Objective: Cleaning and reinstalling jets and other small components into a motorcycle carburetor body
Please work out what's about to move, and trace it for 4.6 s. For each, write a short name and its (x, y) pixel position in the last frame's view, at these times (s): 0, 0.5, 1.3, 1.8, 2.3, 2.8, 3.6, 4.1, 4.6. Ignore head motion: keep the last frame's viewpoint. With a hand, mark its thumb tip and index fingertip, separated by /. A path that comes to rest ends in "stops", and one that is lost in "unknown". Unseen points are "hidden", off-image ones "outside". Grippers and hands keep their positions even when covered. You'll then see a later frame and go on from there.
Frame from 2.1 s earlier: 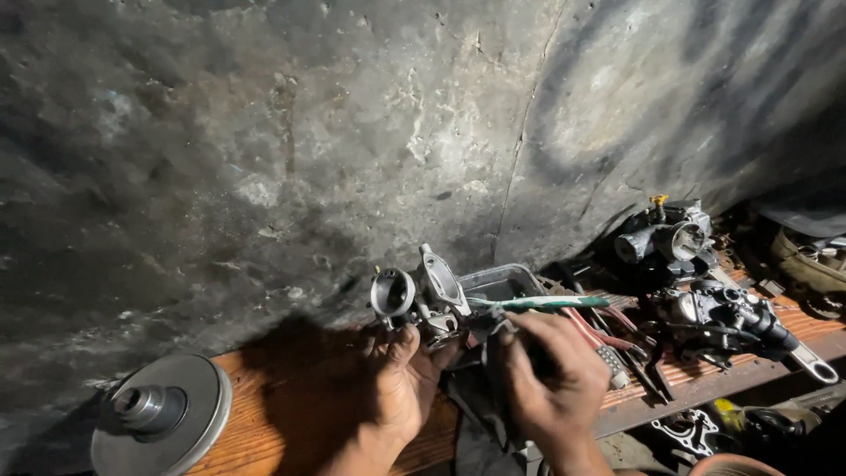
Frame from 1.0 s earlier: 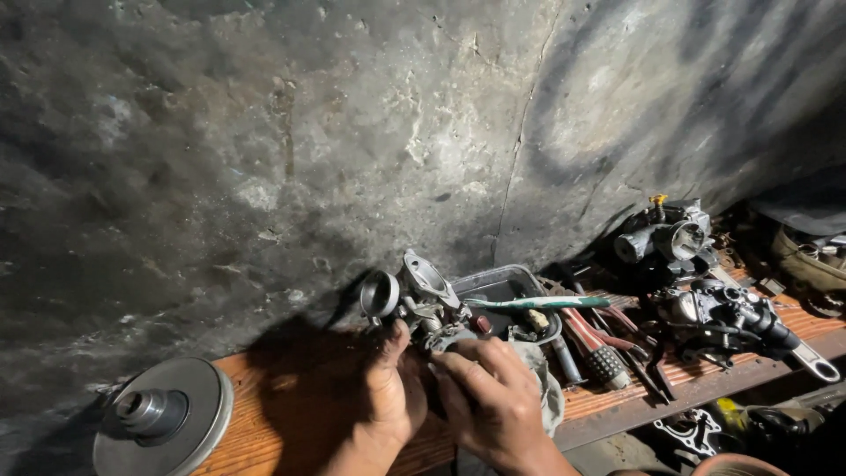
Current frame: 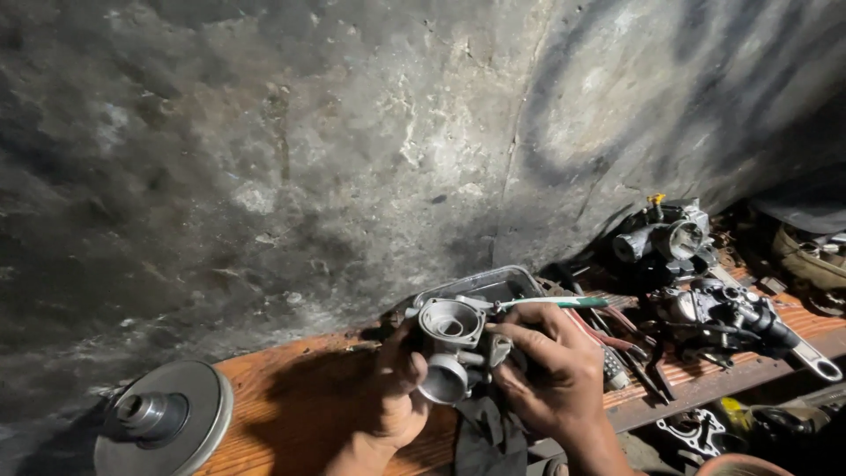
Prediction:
silver carburetor body: (451, 346) (459, 335) (440, 328) (438, 328) (442, 329) (437, 332) (442, 329) (438, 332) (430, 330)
dark grey rag: (492, 416) (491, 409) (463, 391) (466, 403) (472, 425) (476, 425) (480, 418) (467, 413) (464, 414)
left hand: (420, 367)/(423, 316) (414, 337)/(435, 331) (403, 336)/(420, 316) (397, 338)/(416, 322) (415, 347)/(428, 316) (404, 344)/(426, 323) (387, 335)/(418, 318) (397, 344)/(424, 327) (397, 346)/(415, 311)
right hand: (494, 362)/(490, 328) (500, 350)/(499, 313) (456, 381)/(452, 310) (459, 364)/(461, 333) (468, 363)/(456, 307) (462, 360)/(460, 335) (485, 388)/(474, 364) (468, 358)/(468, 329) (446, 372)/(449, 344)

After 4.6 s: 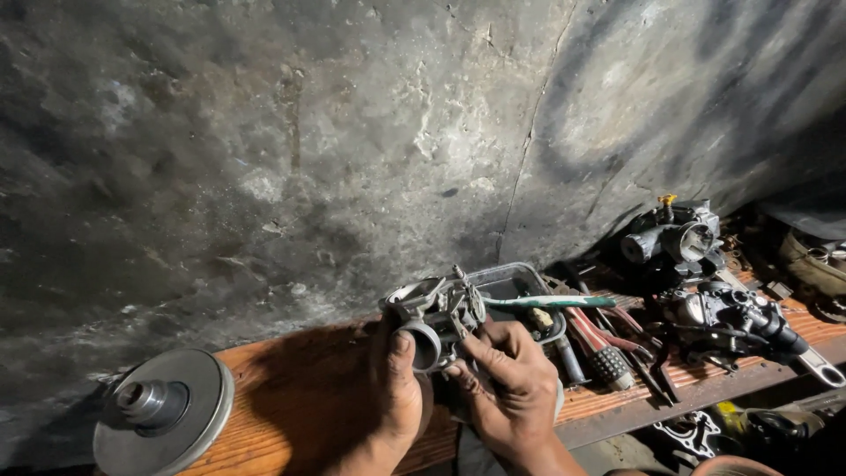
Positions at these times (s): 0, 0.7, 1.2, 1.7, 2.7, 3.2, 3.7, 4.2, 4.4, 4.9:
silver carburetor body: (436, 324) (442, 324) (434, 321) (435, 322) (434, 325) (437, 329) (437, 328) (426, 324) (434, 325) (453, 333)
dark grey rag: (469, 410) (471, 408) (471, 408) (467, 408) (468, 400) (469, 405) (470, 408) (473, 412) (482, 412) (491, 408)
left hand: (403, 339)/(421, 304) (410, 340)/(428, 311) (403, 340)/(420, 299) (408, 337)/(424, 313) (370, 328)/(412, 307) (376, 325)/(422, 305) (376, 332)/(426, 308) (363, 324)/(410, 301) (371, 320)/(421, 296) (391, 326)/(415, 318)
right hand: (452, 368)/(456, 339) (470, 363)/(463, 355) (460, 355)/(477, 316) (468, 361)/(463, 343) (485, 379)/(477, 337) (489, 379)/(476, 350) (486, 361)/(483, 326) (497, 375)/(483, 342) (524, 364)/(512, 331) (530, 355)/(521, 320)

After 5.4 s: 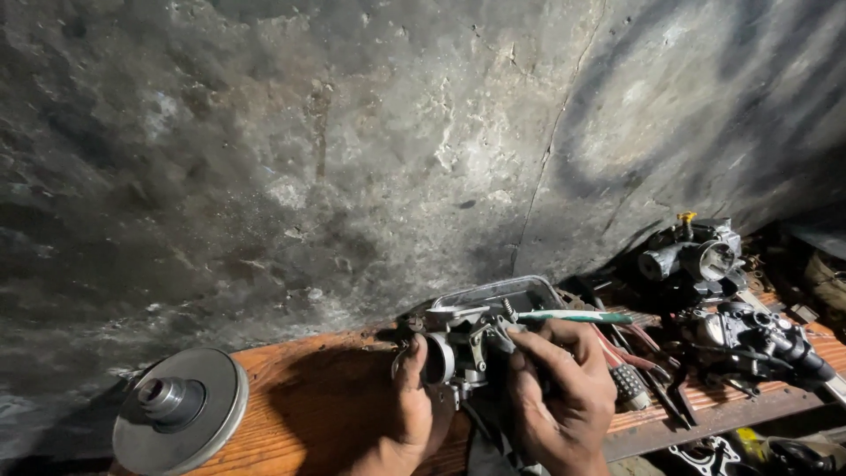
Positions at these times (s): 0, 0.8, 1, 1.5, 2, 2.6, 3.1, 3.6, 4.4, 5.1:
silver carburetor body: (467, 346) (464, 336) (462, 334) (453, 329) stops
dark grey rag: (494, 413) (468, 408) (466, 408) (477, 398) (478, 405) (479, 400) (480, 393) (476, 408) (490, 425) (522, 396)
left hand: (419, 345)/(438, 343) (430, 350)/(450, 334) (431, 349)/(450, 330) (429, 349)/(438, 321) (443, 357)/(429, 314) (440, 356)/(425, 322) (434, 354)/(422, 324) (443, 354)/(425, 319) (439, 348)/(435, 322) (408, 345)/(429, 330)
right hand: (524, 373)/(516, 333) (478, 398)/(476, 361) (485, 385)/(489, 352) (469, 385)/(472, 352) (479, 385)/(489, 350) (488, 383)/(507, 322) (457, 388)/(471, 349) (464, 384)/(470, 352) (487, 373)/(484, 350) (570, 333)/(586, 309)

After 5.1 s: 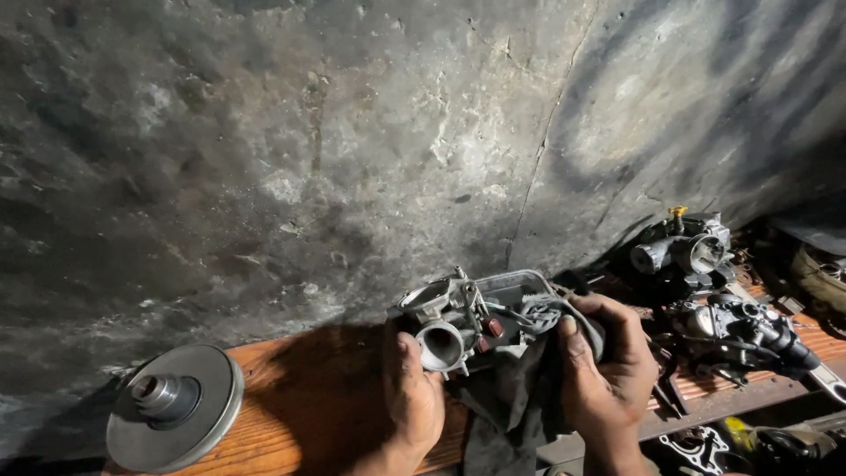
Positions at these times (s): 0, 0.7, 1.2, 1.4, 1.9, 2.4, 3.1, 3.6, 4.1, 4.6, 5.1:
silver carburetor body: (444, 324) (456, 329) (469, 341) (468, 340) (452, 331) (444, 329) (430, 324) (425, 320) (431, 319) (439, 328) (433, 316)
dark grey rag: (518, 390) (531, 390) (510, 410) (508, 412) (476, 410) (478, 399) (470, 403) (472, 412) (491, 399) (480, 404) (472, 394)
left hand: (404, 339)/(425, 325) (438, 355)/(412, 309) (449, 356)/(429, 309) (439, 352)/(430, 310) (428, 343)/(423, 308) (436, 348)/(412, 311) (410, 342)/(396, 308) (410, 341)/(389, 307) (416, 342)/(391, 305) (421, 350)/(398, 312) (409, 327)/(404, 299)
right hand: (566, 327)/(582, 304) (565, 349)/(585, 351) (511, 357)/(533, 340) (518, 356)/(537, 340) (489, 380)/(478, 348) (483, 382)/(468, 356) (488, 386)/(471, 345) (465, 393)/(450, 360) (502, 358)/(479, 336) (477, 387)/(459, 382) (491, 377)/(484, 333)

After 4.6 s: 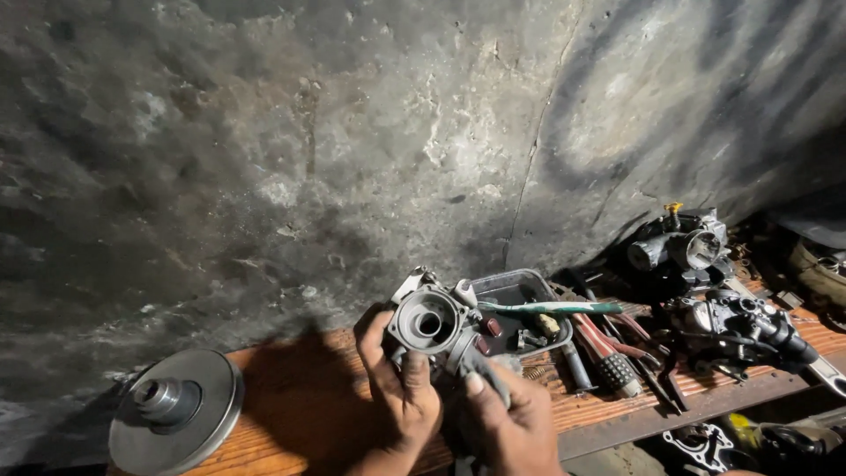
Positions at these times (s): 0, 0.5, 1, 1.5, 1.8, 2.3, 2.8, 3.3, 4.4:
silver carburetor body: (434, 328) (428, 316) (436, 323) (434, 320) (451, 331) (462, 334) (466, 337) (469, 340) (479, 349)
dark grey rag: (476, 403) (468, 393) (471, 393) (491, 397) (515, 389) (485, 410) (488, 417) (492, 424) (519, 420)
left hand: (416, 350)/(393, 313) (403, 328)/(399, 300) (405, 334)/(407, 304) (408, 335)/(401, 304) (430, 343)/(421, 310) (447, 347)/(438, 313) (465, 359)/(440, 318) (471, 363)/(443, 320) (513, 403)/(494, 355)
right hand: (472, 386)/(454, 382) (486, 376)/(478, 332) (471, 380)/(473, 346) (512, 362)/(497, 342) (550, 335)/(544, 311) (486, 389)/(484, 362) (505, 384)/(519, 333) (510, 384)/(517, 346) (527, 356)/(530, 326)

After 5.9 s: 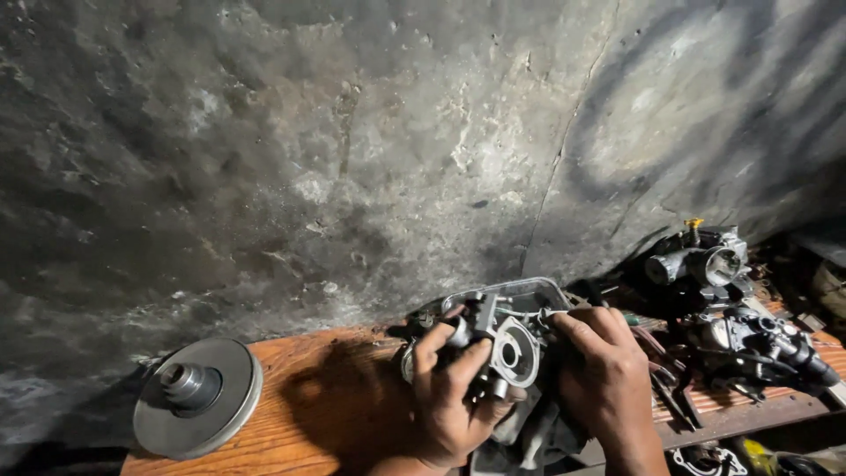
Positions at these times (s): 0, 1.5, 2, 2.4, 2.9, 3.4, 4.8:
silver carburetor body: (497, 348) (346, 350) stops
dark grey rag: (549, 403) (384, 388) (371, 390) (375, 390) (399, 383) (496, 413) (492, 442)
left hand: (522, 390)/(486, 342) (341, 384)/(314, 358) (332, 376)/(312, 357) (338, 374)/(313, 354) (338, 386)/(298, 365) (500, 458)/(481, 405) (480, 464)/(475, 429)
right hand: (570, 361)/(554, 317) (387, 406)/(365, 352) (373, 405)/(351, 353) (382, 410)/(356, 357) (412, 398)/(384, 344) (507, 363)/(500, 316) (507, 436)/(497, 420)

